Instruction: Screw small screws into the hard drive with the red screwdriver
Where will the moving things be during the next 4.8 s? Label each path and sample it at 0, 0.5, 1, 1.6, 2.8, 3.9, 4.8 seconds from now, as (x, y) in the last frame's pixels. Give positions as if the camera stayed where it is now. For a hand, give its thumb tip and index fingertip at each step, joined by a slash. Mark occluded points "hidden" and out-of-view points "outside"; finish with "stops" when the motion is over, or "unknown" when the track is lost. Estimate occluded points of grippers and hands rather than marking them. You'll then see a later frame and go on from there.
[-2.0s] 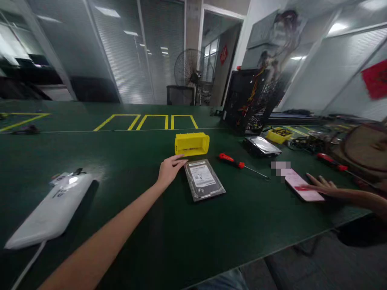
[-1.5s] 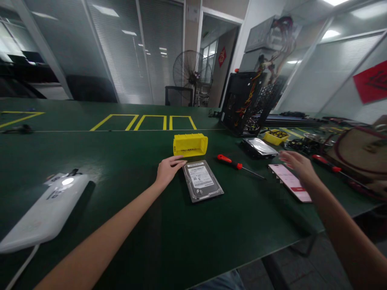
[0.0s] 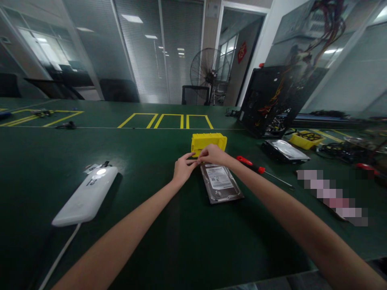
red and black screwdriver: (259, 169) (259, 169) (259, 169) (259, 169) (259, 163) (211, 133) (209, 134)
right hand: (199, 160)/(199, 161) (200, 162)/(198, 163) (201, 163)/(199, 164) (203, 164)/(198, 163) (243, 153)/(241, 149) (215, 105)/(213, 109) (209, 107)/(209, 110)

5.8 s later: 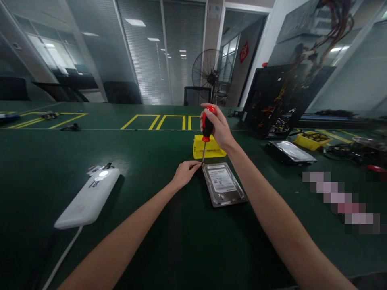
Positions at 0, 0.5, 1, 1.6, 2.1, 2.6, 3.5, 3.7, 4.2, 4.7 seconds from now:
right hand: (208, 111)/(203, 107) (197, 117)/(197, 111) (203, 114)/(204, 109) (201, 115)/(205, 108) (196, 118)/(199, 108) (197, 117)/(206, 108) (197, 118)/(199, 110) (195, 119)/(200, 111) (200, 115)/(199, 108) (197, 118)/(200, 110)

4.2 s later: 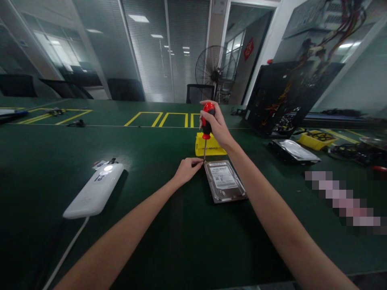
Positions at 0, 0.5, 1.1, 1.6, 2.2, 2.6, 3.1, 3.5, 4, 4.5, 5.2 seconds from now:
left hand: (203, 163)/(206, 161) (203, 163)/(206, 161) (203, 163)/(206, 161) (203, 164)/(206, 161) (213, 190)/(203, 151) (222, 213)/(204, 156) (229, 205)/(214, 165) (225, 199)/(214, 168) (224, 197)/(215, 168) (220, 197)/(213, 169) (221, 196)/(214, 171)
right hand: (203, 111)/(202, 104) (200, 114)/(203, 106) (199, 114)/(204, 108) (207, 107)/(203, 105) (205, 110)/(207, 104) (206, 111)/(209, 104) (209, 109)/(209, 105) (211, 109)/(211, 102) (208, 111)/(209, 102) (205, 110)/(210, 100) (208, 103)/(207, 102)

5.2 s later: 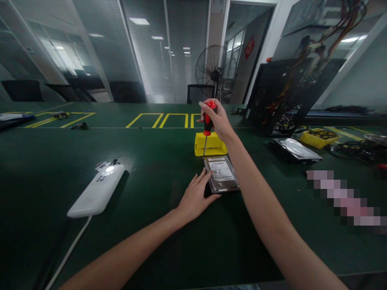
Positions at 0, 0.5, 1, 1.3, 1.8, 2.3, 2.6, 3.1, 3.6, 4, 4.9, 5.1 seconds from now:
right hand: (204, 103)/(204, 103) (204, 103)/(205, 105) (216, 99)/(208, 104) (210, 101)/(211, 106) (209, 102)/(208, 105) (208, 104)/(207, 101) (209, 102)/(205, 104) (202, 108)/(209, 107) (207, 104)/(207, 102) stops

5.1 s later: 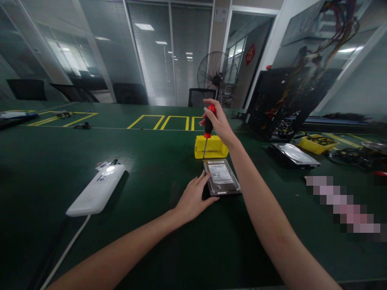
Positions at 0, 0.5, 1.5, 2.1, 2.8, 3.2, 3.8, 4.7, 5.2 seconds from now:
right hand: (205, 108)/(205, 103) (208, 107)/(203, 105) (209, 106)/(203, 109) (204, 109)/(205, 109) (205, 109)/(207, 111) (205, 110)/(211, 111) (207, 108)/(206, 111) stops

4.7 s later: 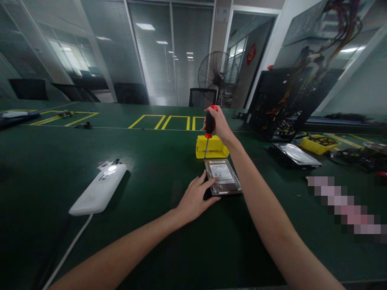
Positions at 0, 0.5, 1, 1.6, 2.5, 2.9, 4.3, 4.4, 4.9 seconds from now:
right hand: (210, 107)/(207, 111) (202, 112)/(209, 113) (208, 109)/(206, 109) (207, 109)/(208, 110) (206, 110)/(209, 108) (211, 106)/(205, 105) stops

